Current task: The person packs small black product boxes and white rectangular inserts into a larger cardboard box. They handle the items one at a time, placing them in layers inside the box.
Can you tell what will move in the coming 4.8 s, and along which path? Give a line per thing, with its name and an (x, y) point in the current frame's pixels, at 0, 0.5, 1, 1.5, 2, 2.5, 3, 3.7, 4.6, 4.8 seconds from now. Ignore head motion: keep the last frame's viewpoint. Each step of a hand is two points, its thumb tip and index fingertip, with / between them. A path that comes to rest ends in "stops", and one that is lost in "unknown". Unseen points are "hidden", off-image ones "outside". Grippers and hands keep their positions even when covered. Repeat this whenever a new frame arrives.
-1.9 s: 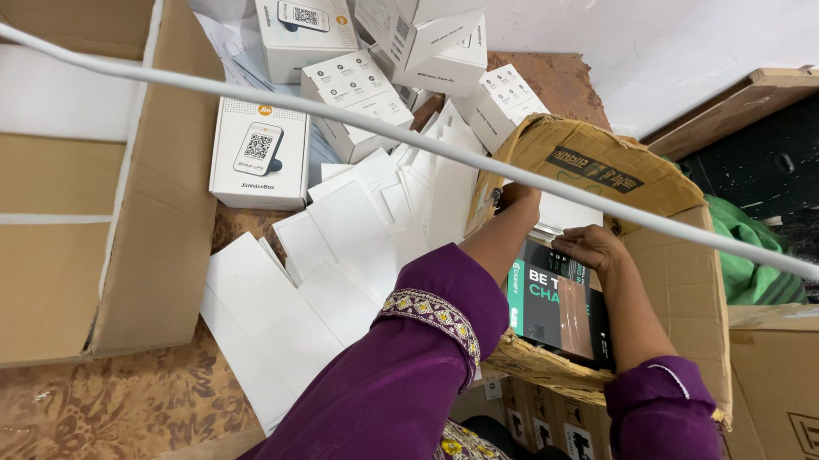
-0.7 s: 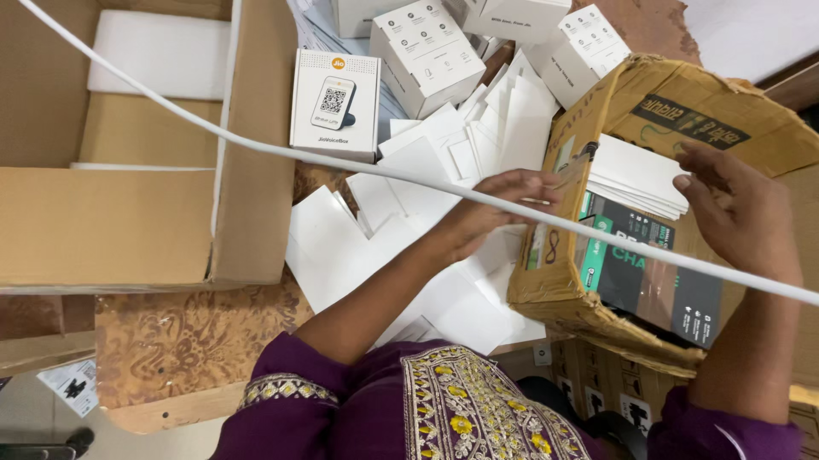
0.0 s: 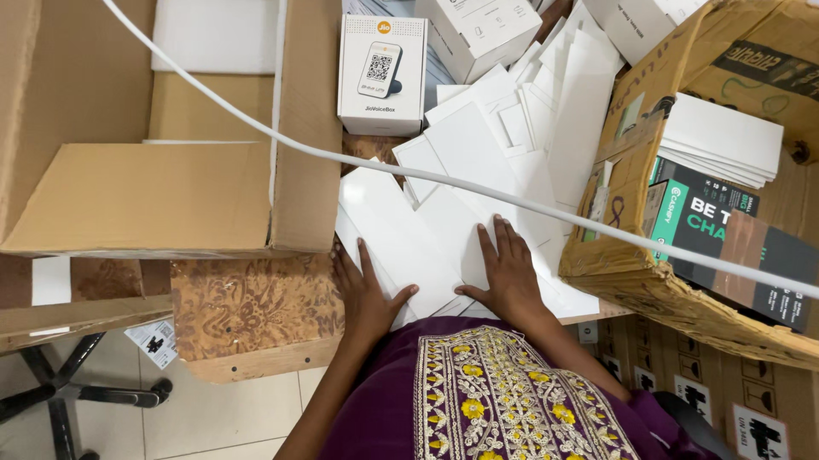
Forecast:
stack of white rectangular inserts: (399, 243) (400, 243) (389, 239) (405, 238) (433, 236) (427, 231) (463, 244) (472, 257) (497, 172) (486, 170)
left hand: (418, 288)/(357, 241) (447, 281)/(403, 224) (444, 281)/(434, 239) (419, 265)/(373, 229) (440, 277)/(415, 231) (438, 272)/(394, 233) (458, 261)/(442, 222) (442, 272)/(426, 253) (469, 186)/(457, 152) (472, 191)/(450, 154)
right hand: (459, 290)/(480, 222) (473, 256)/(488, 217) (458, 257)/(499, 207) (505, 241)/(523, 222) (441, 266)/(468, 229) (496, 245)/(523, 224) (492, 243)/(512, 223) (491, 281)/(521, 243) (514, 189)/(521, 174) (511, 192)/(542, 159)

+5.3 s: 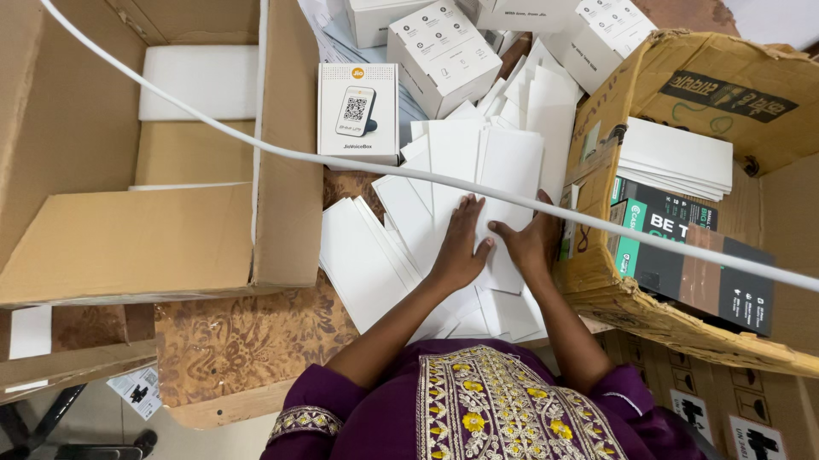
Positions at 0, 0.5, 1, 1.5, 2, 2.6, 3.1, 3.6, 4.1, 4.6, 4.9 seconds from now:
stack of white rectangular inserts: (499, 204) (521, 148) (501, 198) (691, 151) (716, 138) (698, 154) (693, 163) (700, 154) stops
stack of white rectangular inserts: hidden hidden hidden hidden hidden hidden hidden (397, 261) (396, 276) (405, 269) (428, 252)
left hand: (492, 240)/(478, 199) (461, 172)/(452, 139) (482, 217)/(456, 176) (548, 210)/(529, 169) (676, 125)/(674, 104) (688, 127)/(678, 125) (721, 140)/(728, 120) (486, 232)/(494, 215) (413, 322)/(369, 291) (420, 318)/(384, 278) (421, 305)/(397, 269)
right hand: (492, 222)/(540, 191) (525, 185)/(533, 167) (505, 206)/(520, 182) (740, 163)/(730, 146) (771, 167)/(766, 157) (712, 171)/(704, 172) (664, 175)/(672, 175) (677, 201)/(688, 163) (425, 312)/(435, 273) (423, 301)/(444, 270) (448, 275)/(462, 257)

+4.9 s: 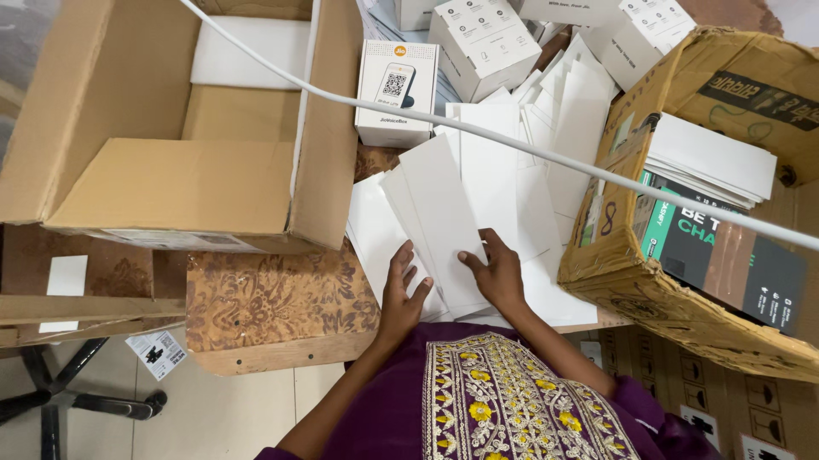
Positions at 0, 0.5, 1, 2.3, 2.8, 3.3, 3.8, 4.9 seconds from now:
stack of white rectangular inserts: (442, 227) (533, 189) (421, 222) (425, 228) (437, 231) (452, 223) (516, 158) (749, 151)
left hand: (429, 280)/(410, 244) (439, 261)/(436, 239) (417, 243)/(403, 222) (411, 234)/(410, 235) (419, 243)/(410, 229) (426, 238)/(414, 229) (481, 207)/(470, 180) (662, 164)/(672, 113)
right hand: (459, 254)/(474, 238) (536, 215)/(549, 206) (488, 239)/(539, 205) (520, 205)/(518, 206) (485, 227)/(532, 193) (484, 242)/(501, 223) (515, 209)/(537, 174) (811, 156)/(806, 148)

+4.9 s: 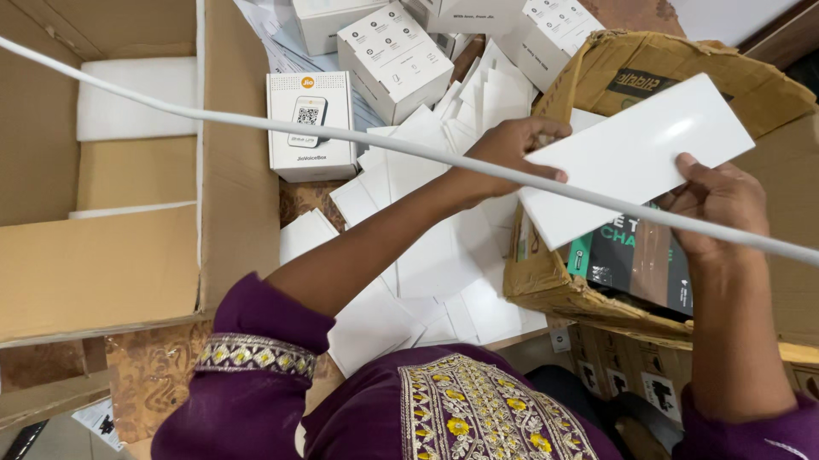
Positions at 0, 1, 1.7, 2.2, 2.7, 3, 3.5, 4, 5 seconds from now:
stack of white rectangular inserts: (637, 161) (641, 148) (618, 153) stops
stack of white rectangular inserts: hidden hidden hidden (411, 223) (411, 223) (418, 225) (423, 215) (372, 260) (368, 269)
left hand: (564, 182)/(567, 129) (623, 112)/(593, 109) (634, 178)/(646, 169) (393, 238)/(398, 226) (374, 275)/(376, 262) (372, 275)/(375, 263) (364, 272)/(366, 256) (366, 277)/(349, 253) (355, 269)/(339, 252)
right hand: (690, 157)/(685, 149) (653, 157)/(641, 170) (622, 180)/(623, 144) (487, 230)/(494, 199) (396, 276)/(445, 216) (423, 253)/(454, 232) (447, 237)/(454, 226) (413, 264)/(459, 219) (425, 253)/(455, 223)

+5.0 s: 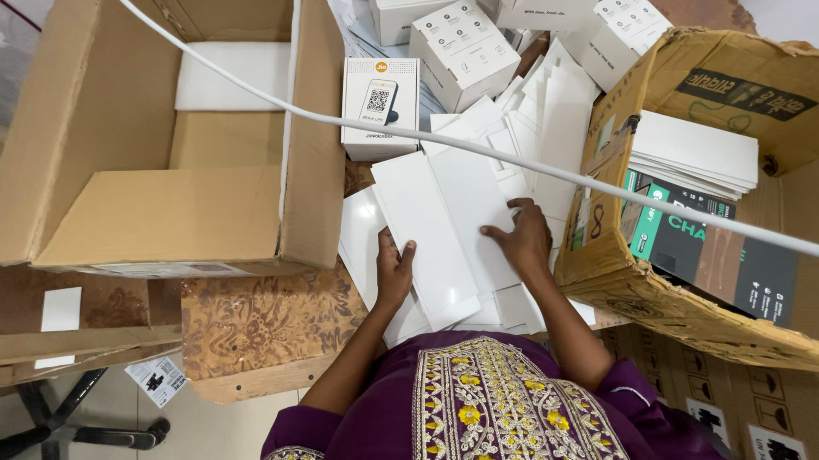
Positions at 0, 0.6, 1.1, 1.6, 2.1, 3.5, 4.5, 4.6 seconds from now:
stack of white rectangular inserts: (426, 240) (434, 236) (434, 237) (428, 238) (441, 236) (500, 190) (753, 148) (734, 150)
left hand: (413, 241)/(399, 225) (423, 243)/(403, 223) (414, 238)/(407, 224) (420, 242)/(402, 221) (417, 239)/(406, 222) (470, 238)/(458, 214) (736, 97)/(710, 91) (728, 99)/(703, 94)
right hand: (482, 232)/(515, 207) (485, 259)/(541, 210) (481, 212)/(530, 178) (476, 263)/(516, 217) (454, 244)/(483, 206) (501, 206)/(509, 184) (787, 158)/(791, 143) (769, 165)/(771, 156)

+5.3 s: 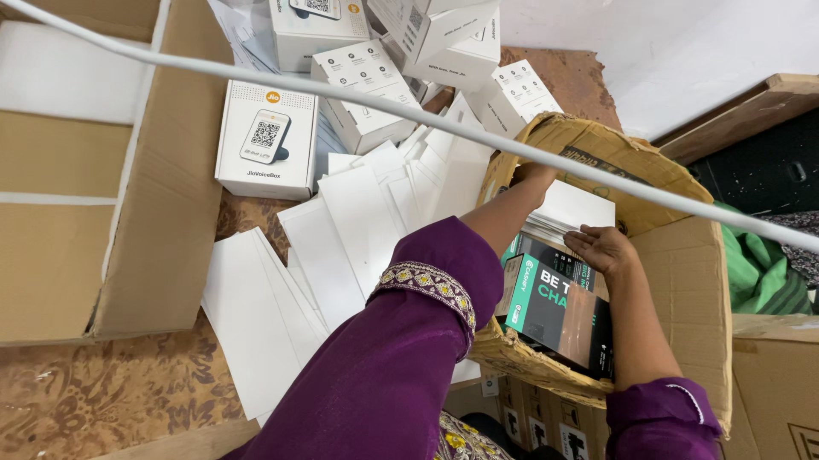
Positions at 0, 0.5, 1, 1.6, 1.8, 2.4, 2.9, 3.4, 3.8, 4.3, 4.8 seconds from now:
stack of white rectangular inserts: (571, 210) (538, 213) stops
stack of white rectangular inserts: (266, 319) (266, 319) (266, 319) (243, 318) (251, 310) (301, 268) (261, 286) (288, 288) (286, 278) (295, 283) (312, 271)
left hand: (558, 157)/(549, 156) (554, 237)/(562, 237) (263, 305)/(265, 283) (214, 357)/(208, 344) (227, 354)/(229, 335) (256, 316)/(262, 293) (258, 327)/(251, 300) (278, 325)/(271, 300) (254, 307)/(257, 290) (279, 321)/(276, 295) (281, 298)/(288, 280)
right hand: (585, 227)/(577, 227) (559, 240)/(560, 219) (362, 327)/(370, 285) (252, 365)/(269, 319) (257, 364)/(284, 320) (325, 305)/(335, 297) (336, 291)/(360, 257) (329, 280)/(355, 251) (343, 284)/(376, 259) (366, 258)/(404, 228) (369, 252)/(387, 237)

